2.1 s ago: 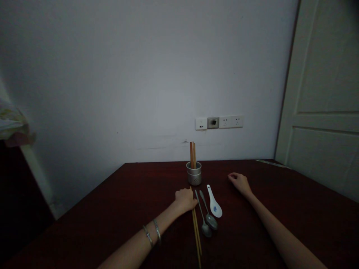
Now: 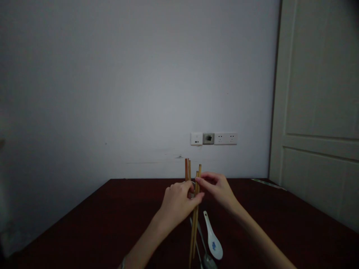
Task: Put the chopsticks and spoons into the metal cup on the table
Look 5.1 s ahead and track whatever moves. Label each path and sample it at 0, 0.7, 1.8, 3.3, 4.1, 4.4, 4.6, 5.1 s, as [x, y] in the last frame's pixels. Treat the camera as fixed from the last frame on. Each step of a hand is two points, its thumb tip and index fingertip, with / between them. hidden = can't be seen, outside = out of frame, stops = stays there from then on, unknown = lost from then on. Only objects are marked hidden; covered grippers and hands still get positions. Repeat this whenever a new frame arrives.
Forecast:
left hand: [201, 194]/[193, 195] [198, 199]/[199, 202] [200, 200]/[200, 206] [200, 199]/[200, 204] [198, 197]/[199, 202] stops
right hand: [197, 179]/[196, 181] [198, 178]/[196, 179] [198, 179]/[193, 178] [197, 180]/[194, 182] [196, 182]/[194, 185] [195, 183]/[193, 187] stops

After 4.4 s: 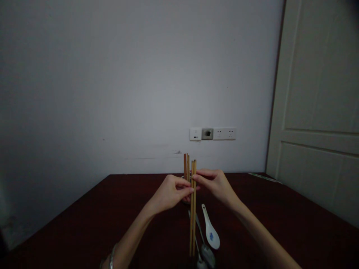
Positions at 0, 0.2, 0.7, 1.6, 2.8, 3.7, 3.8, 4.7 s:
left hand: [196, 190]/[197, 195] [196, 189]/[197, 194] [196, 189]/[197, 195] [201, 193]/[200, 197] [203, 195]/[200, 203] stops
right hand: [193, 177]/[192, 182] [194, 177]/[192, 183] [193, 179]/[191, 183] [195, 177]/[193, 178] [197, 180]/[194, 163] [196, 181]/[193, 162] [195, 181]/[194, 162] [195, 181]/[194, 166]

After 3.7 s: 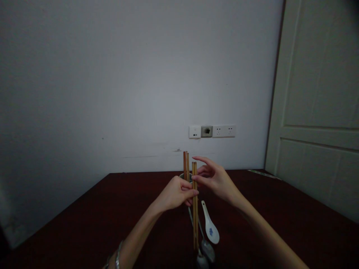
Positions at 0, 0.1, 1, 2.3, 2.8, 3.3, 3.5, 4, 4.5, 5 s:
pair of light wooden chopsticks: [195, 206] [195, 206] [196, 207] [192, 174] [191, 155] [191, 168] [191, 170] stops
left hand: [202, 193]/[198, 200] [202, 192]/[198, 200] [202, 193]/[198, 200] [179, 172]/[180, 177] [158, 181]/[160, 186] stops
right hand: [195, 178]/[192, 159] [195, 178]/[193, 159] [194, 177]/[193, 163] [193, 152]/[195, 151] [190, 138]/[193, 136] [189, 153]/[191, 152] [188, 157]/[191, 156] [188, 161]/[191, 159] stops

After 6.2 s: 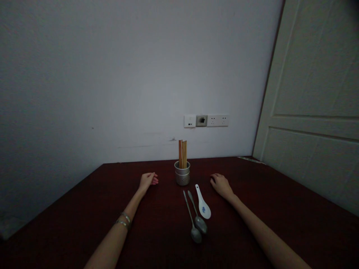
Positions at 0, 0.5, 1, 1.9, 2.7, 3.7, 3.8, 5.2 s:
slim round-bowled metal spoon: [191, 217] [191, 217] [191, 217] [191, 219] [189, 216] [183, 165] [182, 165] [181, 171]
left hand: [155, 173]/[157, 176] [156, 173]/[157, 177] [163, 184]/[164, 185] [187, 217]/[192, 215] [186, 215]/[189, 215] [185, 161]/[185, 160] [184, 161]/[184, 160] [183, 164]/[182, 165]
right hand: [212, 179]/[211, 177] [212, 179]/[211, 177] [212, 179]/[211, 177] [212, 179]/[211, 177] [212, 180]/[211, 177] [212, 180]/[211, 177] [212, 179]/[211, 177] [183, 186]/[179, 185]

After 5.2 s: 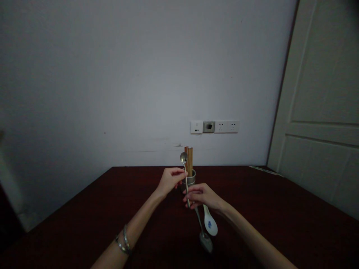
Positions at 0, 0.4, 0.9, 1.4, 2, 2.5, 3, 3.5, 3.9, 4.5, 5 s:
slim round-bowled metal spoon: [186, 179] [184, 182] [180, 169] [182, 156] [182, 162] [183, 166] [183, 168] [184, 167] stops
left hand: [188, 173]/[187, 174] [184, 168]/[185, 172] [178, 158]/[180, 160] [183, 145]/[183, 147] [182, 154]/[183, 156] [183, 159]/[183, 162] [184, 162]/[184, 165] [185, 164]/[184, 167] [185, 165]/[184, 167] [186, 165]/[185, 168] [181, 165]/[181, 169]
right hand: [187, 196]/[183, 194] [185, 199]/[181, 197] [208, 173]/[203, 175] [232, 181]/[230, 181] [228, 181]/[227, 184] [227, 182]/[225, 185] [226, 183]/[225, 186] stops

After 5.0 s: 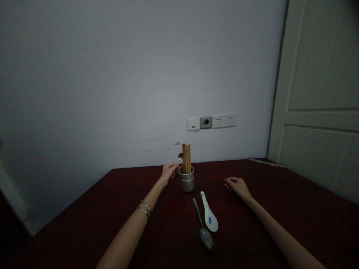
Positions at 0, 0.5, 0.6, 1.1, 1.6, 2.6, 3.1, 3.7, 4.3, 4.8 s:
large oval metal spoon: [202, 225] [202, 225] [202, 225] [202, 225] [202, 225] [200, 223] [198, 215] [197, 190] [196, 171] [193, 172]
left hand: [179, 163]/[179, 167] [162, 174]/[164, 180] [163, 176]/[165, 181] [165, 179]/[166, 185] [165, 180]/[166, 185] [165, 180]/[166, 186] [165, 180]/[166, 186] [165, 180]/[166, 186] [184, 172]/[187, 170] [186, 174]/[188, 173]
right hand: [225, 180]/[224, 182] [223, 181]/[223, 183] [223, 181]/[223, 183] [209, 174]/[210, 177] [200, 214]/[203, 215] [199, 222]/[202, 221] [197, 213]/[201, 215] [193, 181]/[199, 186] [195, 165]/[200, 170] [193, 167]/[196, 169]

